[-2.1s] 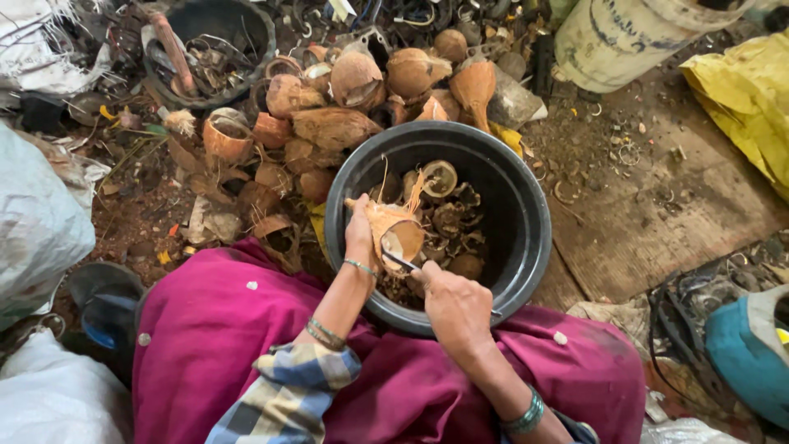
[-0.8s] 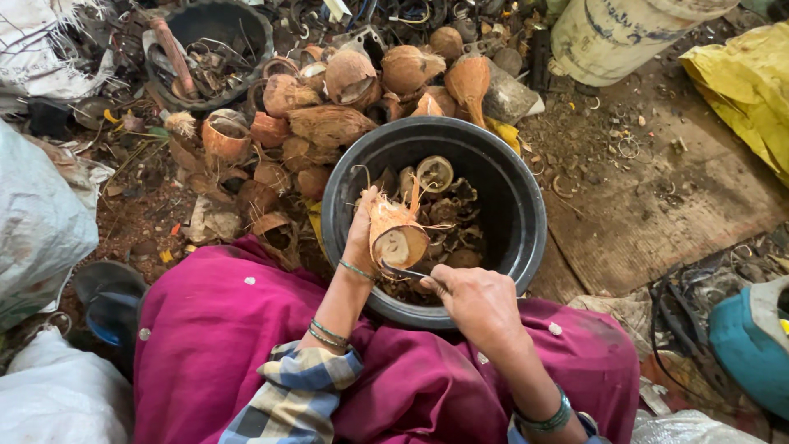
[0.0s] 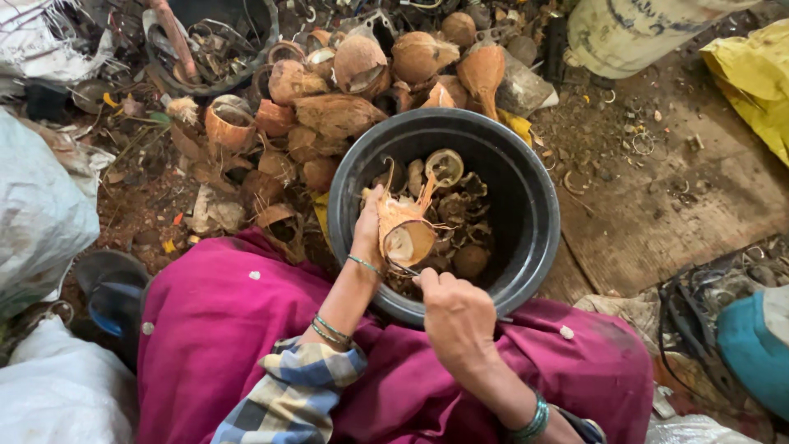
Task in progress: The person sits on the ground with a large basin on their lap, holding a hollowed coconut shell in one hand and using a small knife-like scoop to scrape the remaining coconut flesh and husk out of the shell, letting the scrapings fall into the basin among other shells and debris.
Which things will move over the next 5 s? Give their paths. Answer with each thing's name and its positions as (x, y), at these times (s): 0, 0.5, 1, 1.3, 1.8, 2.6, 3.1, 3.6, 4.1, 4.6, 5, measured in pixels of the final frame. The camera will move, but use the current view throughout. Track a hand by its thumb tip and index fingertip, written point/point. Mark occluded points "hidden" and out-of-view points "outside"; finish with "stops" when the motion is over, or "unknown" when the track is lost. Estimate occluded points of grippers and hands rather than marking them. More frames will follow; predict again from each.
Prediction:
fibrous cone-shaped coconut shell: (403, 227) (400, 219) (408, 211) (417, 224) (409, 221) (412, 224) (403, 231) (403, 235) (405, 234) (400, 223) (403, 233)
small metal knife-like scoop: (411, 273) (416, 261) (424, 267) (466, 256) (440, 262) (443, 276) (432, 284) (425, 288) (413, 282) (417, 271) (428, 273)
left hand: (378, 184)/(402, 196) (363, 184)/(389, 194) (385, 172)/(385, 185) (390, 178)/(409, 191) (381, 178)/(397, 189) (386, 178)/(409, 190) (384, 179)/(410, 192) (392, 181)/(408, 199) (390, 177)/(408, 198) (369, 175)/(391, 190) (386, 177)/(406, 200)
right hand: (423, 283)/(428, 286) (428, 269)/(437, 274) (432, 272)/(445, 285) (472, 265)/(485, 277) (454, 270)/(462, 277) (456, 285)/(459, 281) (458, 299)/(446, 290) (447, 305)/(435, 290) (432, 304)/(432, 299) (429, 284)/(435, 288) (445, 287)/(447, 287)

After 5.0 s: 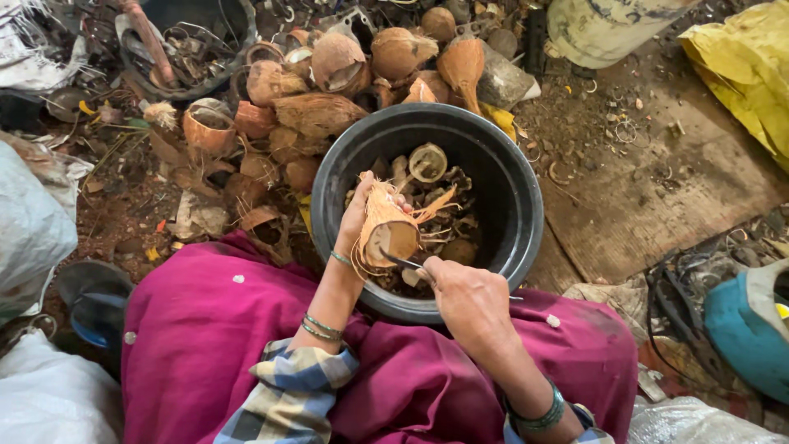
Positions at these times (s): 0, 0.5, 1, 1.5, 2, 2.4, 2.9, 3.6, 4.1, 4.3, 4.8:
small metal knife-like scoop: (409, 264) (393, 271) (392, 268) (406, 266) (417, 260) (402, 273) (388, 277) (405, 257) (418, 259) (414, 257) (396, 277)
left hand: (366, 172)/(388, 193) (377, 172)/(397, 196) (366, 171)/(387, 192) (353, 177)/(372, 188) (367, 176)/(391, 199) (377, 175)/(396, 199) (376, 179)/(394, 201) (347, 178)/(381, 195) (375, 183)/(397, 189) (379, 184)/(399, 188) (382, 185)/(399, 199)
right hand: (426, 277)/(428, 277) (410, 281)/(412, 282) (400, 279)/(410, 287) (409, 277)/(421, 280) (428, 270)/(442, 274) (425, 281)/(423, 282) (409, 293)/(410, 291) (421, 272)/(418, 271) (453, 277)/(433, 256) (449, 281)/(426, 264) (423, 292)/(413, 272)

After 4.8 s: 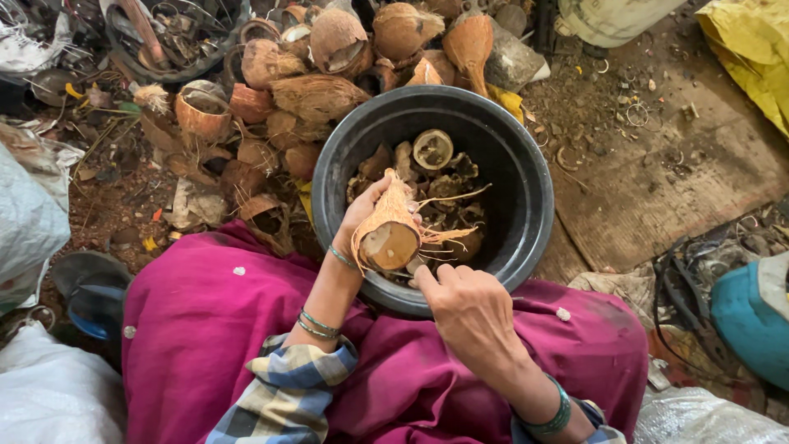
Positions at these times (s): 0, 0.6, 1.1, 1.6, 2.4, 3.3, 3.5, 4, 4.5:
fibrous cone-shaped coconut shell: (390, 228) (384, 213) (377, 214) (379, 219) (381, 208) (382, 211) (382, 211) (379, 215) (389, 217)
small metal knife-like scoop: (406, 275) (396, 267) (414, 252) (396, 271) (403, 257) (433, 244) (428, 255) (391, 267) (395, 269)
left hand: (389, 176)/(406, 191) (366, 171)/(387, 179) (356, 165)/(378, 178) (355, 164)/(383, 178) (346, 167)/(369, 175) (348, 169)/(371, 177) (356, 160)/(380, 172) (354, 157)/(381, 173) (371, 164)/(393, 177)
right hand: (434, 290)/(423, 270) (421, 285)/(417, 275) (426, 262)/(438, 266) (412, 283)/(415, 281) (410, 270)/(418, 271) (446, 252)/(461, 262) (442, 261)/(461, 270) (407, 277)/(420, 279) (418, 284)/(423, 290)

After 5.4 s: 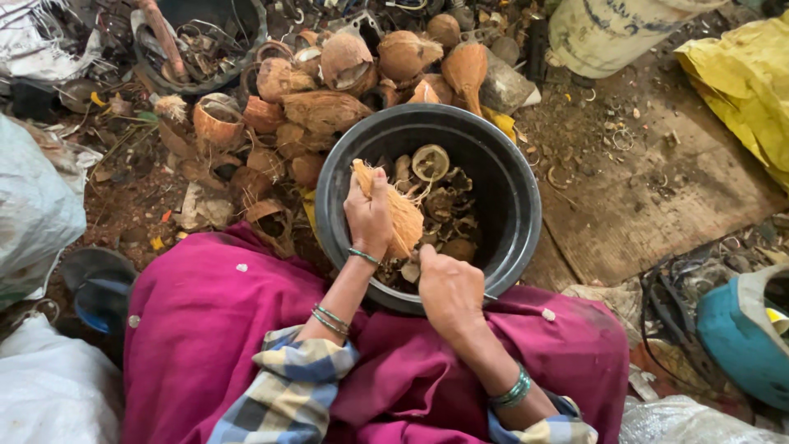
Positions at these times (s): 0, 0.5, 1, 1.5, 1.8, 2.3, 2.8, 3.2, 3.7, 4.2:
fibrous cone-shaped coconut shell: (397, 216) (374, 212) (379, 220) (381, 221) (378, 211) (378, 212) (384, 227) (385, 226) (374, 209) (366, 210)
small metal knife-like scoop: (417, 253) (419, 247) (397, 265) (387, 263) (389, 258) (413, 245) (396, 265) (389, 263) (392, 245) (389, 252)
left hand: (369, 173)/(371, 172) (350, 164)/(370, 178) (369, 167)/(387, 185) (371, 171)/(388, 187) (351, 167)/(369, 178) (350, 172)/(373, 178) (381, 175)/(398, 194) (377, 176)/(395, 192) (340, 170)/(364, 176) (332, 158)/(361, 170)
right hand: (421, 257)/(428, 262) (433, 258)/(446, 265) (418, 277)/(411, 272) (392, 272)/(402, 280) (396, 266)/(406, 274) (426, 255)/(434, 262) (422, 273)/(414, 268) (405, 277)/(406, 274) (403, 257)/(410, 262) (415, 268)/(411, 262)

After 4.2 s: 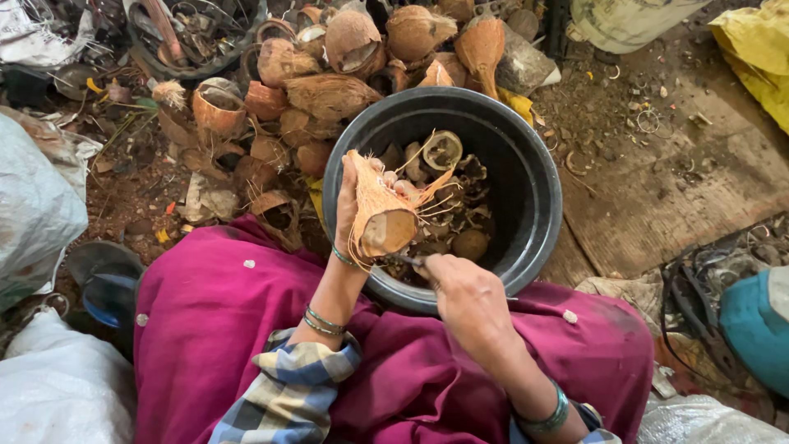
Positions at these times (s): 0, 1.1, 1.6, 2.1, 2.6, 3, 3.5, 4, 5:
small metal knife-like scoop: (407, 259) (399, 265) (415, 252) (432, 242) (427, 255) (419, 267) (419, 255) (427, 246) (423, 252)
left hand: (344, 157)/(375, 170) (363, 165)/(377, 176) (359, 162)/(368, 170) (356, 161)/(367, 169) (351, 160)/(365, 171) (364, 160)/(377, 174) (363, 160)/(379, 176) (351, 157)/(365, 172) (348, 159)/(368, 172)
right hand: (434, 275)/(429, 269) (420, 290)/(418, 288) (423, 265)/(435, 271) (445, 256)/(453, 264) (453, 273)/(448, 257) (445, 281)/(440, 268) (437, 271)/(438, 256) (446, 261)/(440, 241) (444, 275)/(434, 247)

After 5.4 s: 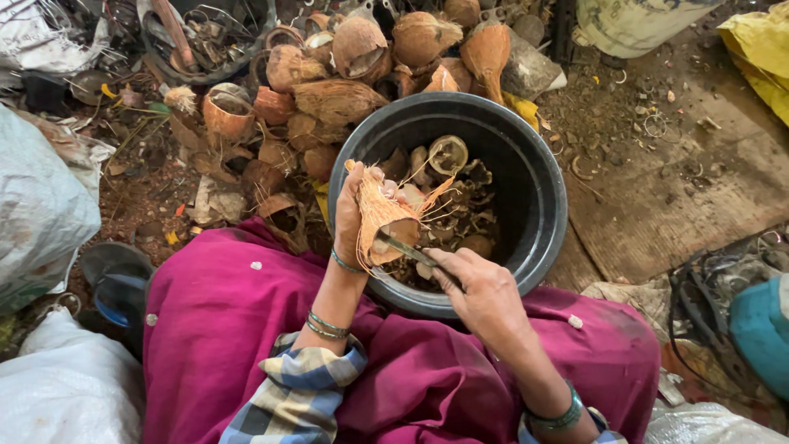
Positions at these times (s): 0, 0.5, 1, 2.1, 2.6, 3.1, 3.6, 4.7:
small metal knife-like scoop: (417, 255) (415, 255) (427, 258) (436, 263) (445, 269) (424, 277) (403, 274) (411, 260)
left hand: (357, 164)/(376, 179) (355, 163)/(376, 177) (358, 163)/(376, 175) (361, 164)/(378, 177) (356, 163)/(375, 177) (374, 162)/(399, 179) (380, 171)/(406, 184) (356, 169)/(381, 178)
right hand: (434, 273)/(430, 250) (437, 272)/(433, 251) (448, 275)/(444, 256) (459, 277)/(455, 263) (469, 286)/(466, 268) (469, 297)/(443, 271) (427, 289)/(428, 287) (428, 272)/(429, 274)

